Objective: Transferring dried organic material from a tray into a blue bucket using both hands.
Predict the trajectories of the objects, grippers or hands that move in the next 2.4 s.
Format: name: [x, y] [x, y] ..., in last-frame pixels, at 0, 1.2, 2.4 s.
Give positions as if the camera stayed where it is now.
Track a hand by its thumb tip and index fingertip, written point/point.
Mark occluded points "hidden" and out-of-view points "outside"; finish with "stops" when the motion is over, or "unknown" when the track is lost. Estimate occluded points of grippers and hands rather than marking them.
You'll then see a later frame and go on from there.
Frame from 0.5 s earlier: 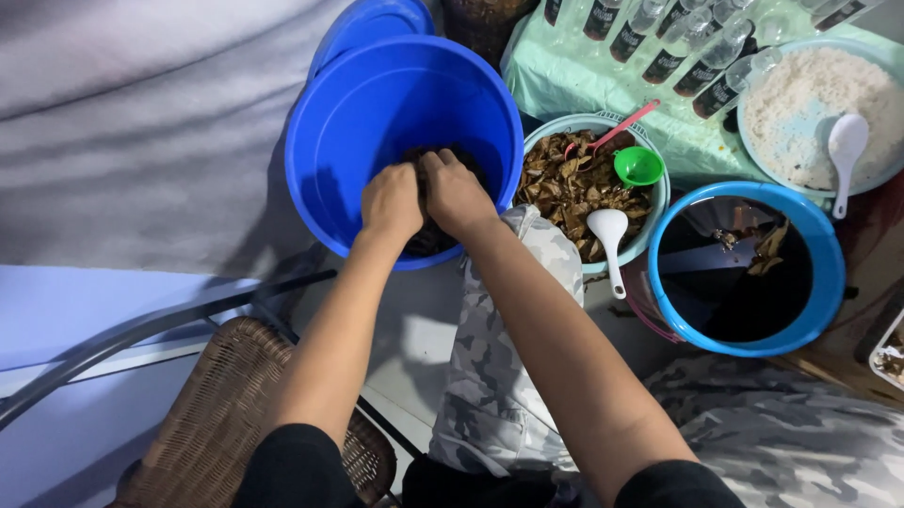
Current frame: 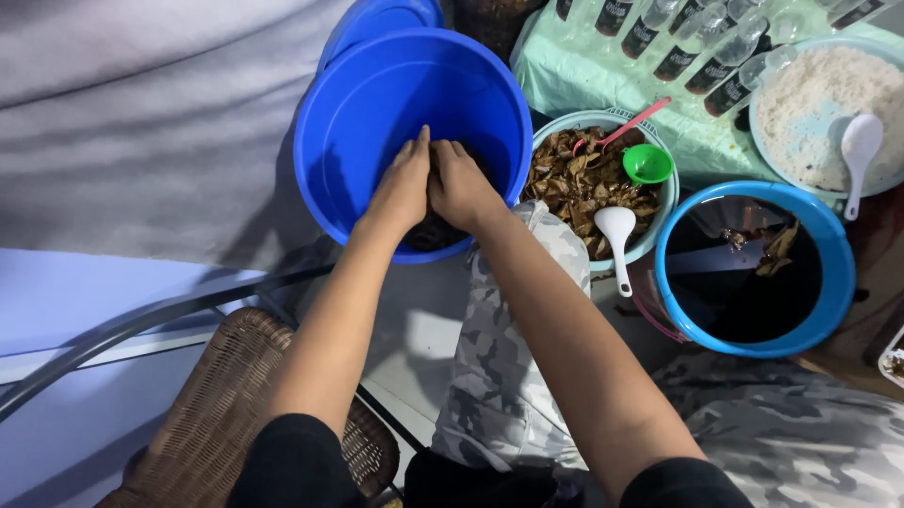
left hand: [405, 193]/[424, 136] [407, 185]/[410, 186] [421, 174]/[428, 167]
right hand: [431, 168]/[427, 163] [433, 176]/[436, 186] [450, 178]/[445, 160]

